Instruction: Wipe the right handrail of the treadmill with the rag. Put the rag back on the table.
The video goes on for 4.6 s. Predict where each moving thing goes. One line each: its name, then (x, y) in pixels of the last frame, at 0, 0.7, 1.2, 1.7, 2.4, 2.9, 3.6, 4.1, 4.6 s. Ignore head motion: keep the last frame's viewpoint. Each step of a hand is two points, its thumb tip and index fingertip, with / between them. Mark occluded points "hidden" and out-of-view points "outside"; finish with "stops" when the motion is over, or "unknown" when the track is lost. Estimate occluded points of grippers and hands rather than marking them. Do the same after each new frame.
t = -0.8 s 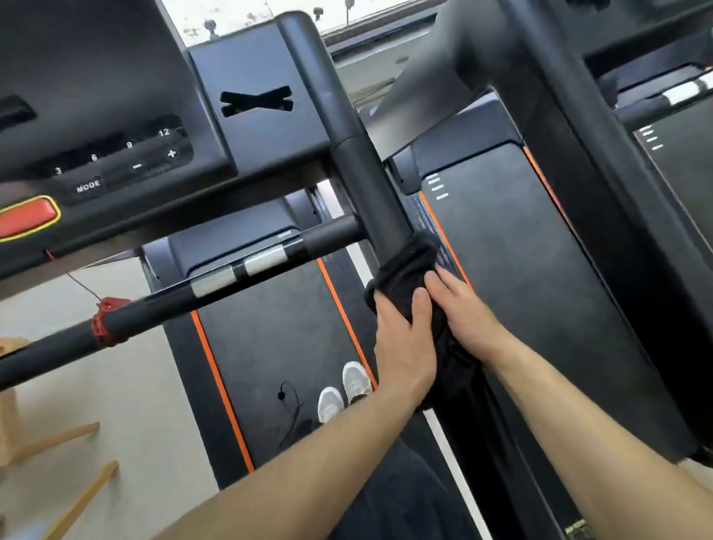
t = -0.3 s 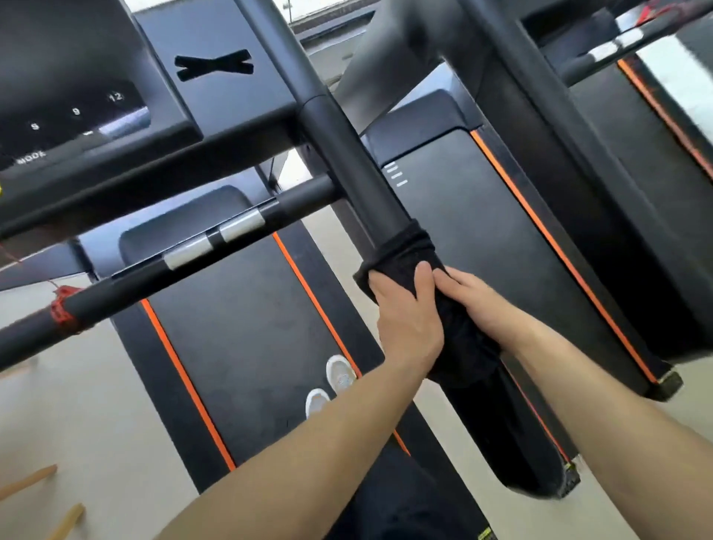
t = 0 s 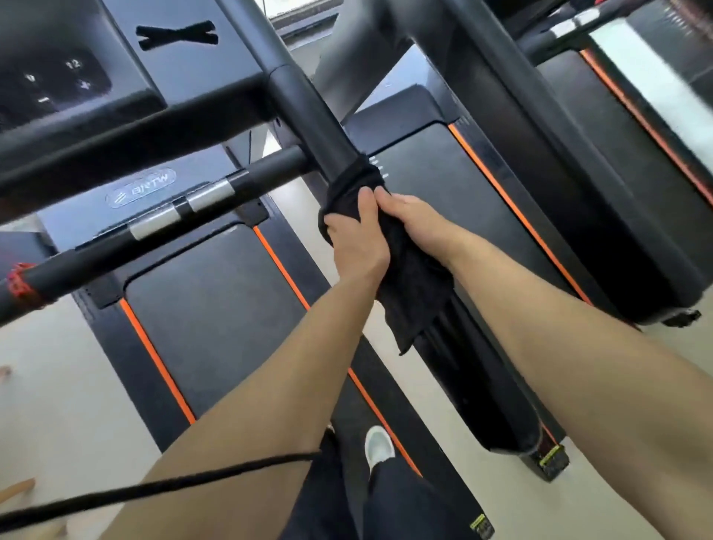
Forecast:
black rag: (396, 256) (489, 391) (513, 408) (503, 404) (501, 490) outside outside outside outside
left hand: (363, 189)/(347, 213) (456, 341)/(424, 328) (501, 401)/(461, 376) (482, 403)/(477, 384) (515, 481)/(504, 475) outside outside outside outside
right hand: (370, 193)/(359, 217) (479, 336)/(458, 343) (523, 388)/(494, 393) (522, 387)/(497, 386) (489, 480)/(478, 453) outside outside outside outside

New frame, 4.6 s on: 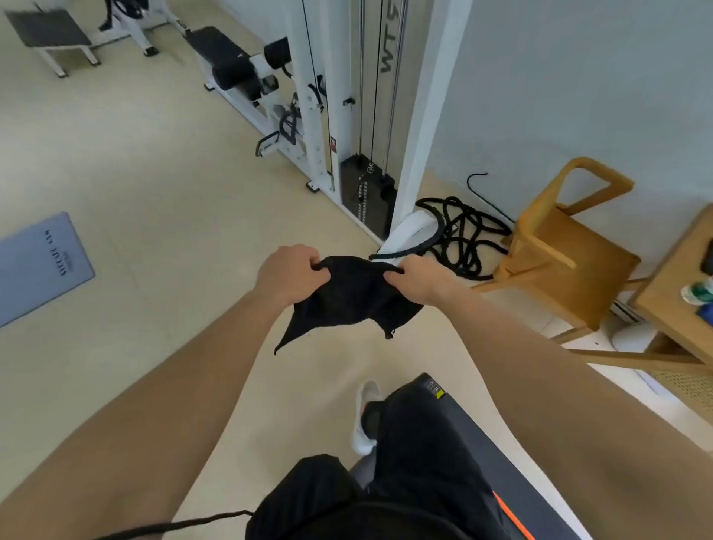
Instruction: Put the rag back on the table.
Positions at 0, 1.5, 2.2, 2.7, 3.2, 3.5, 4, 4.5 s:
black rag: (351, 295) (608, 267) outside outside outside outside outside outside
left hand: (322, 270)/(309, 278) (646, 251)/(639, 250) outside outside outside outside outside outside
right hand: (388, 272)/(400, 287) (644, 282)/(640, 291) outside outside outside outside outside outside

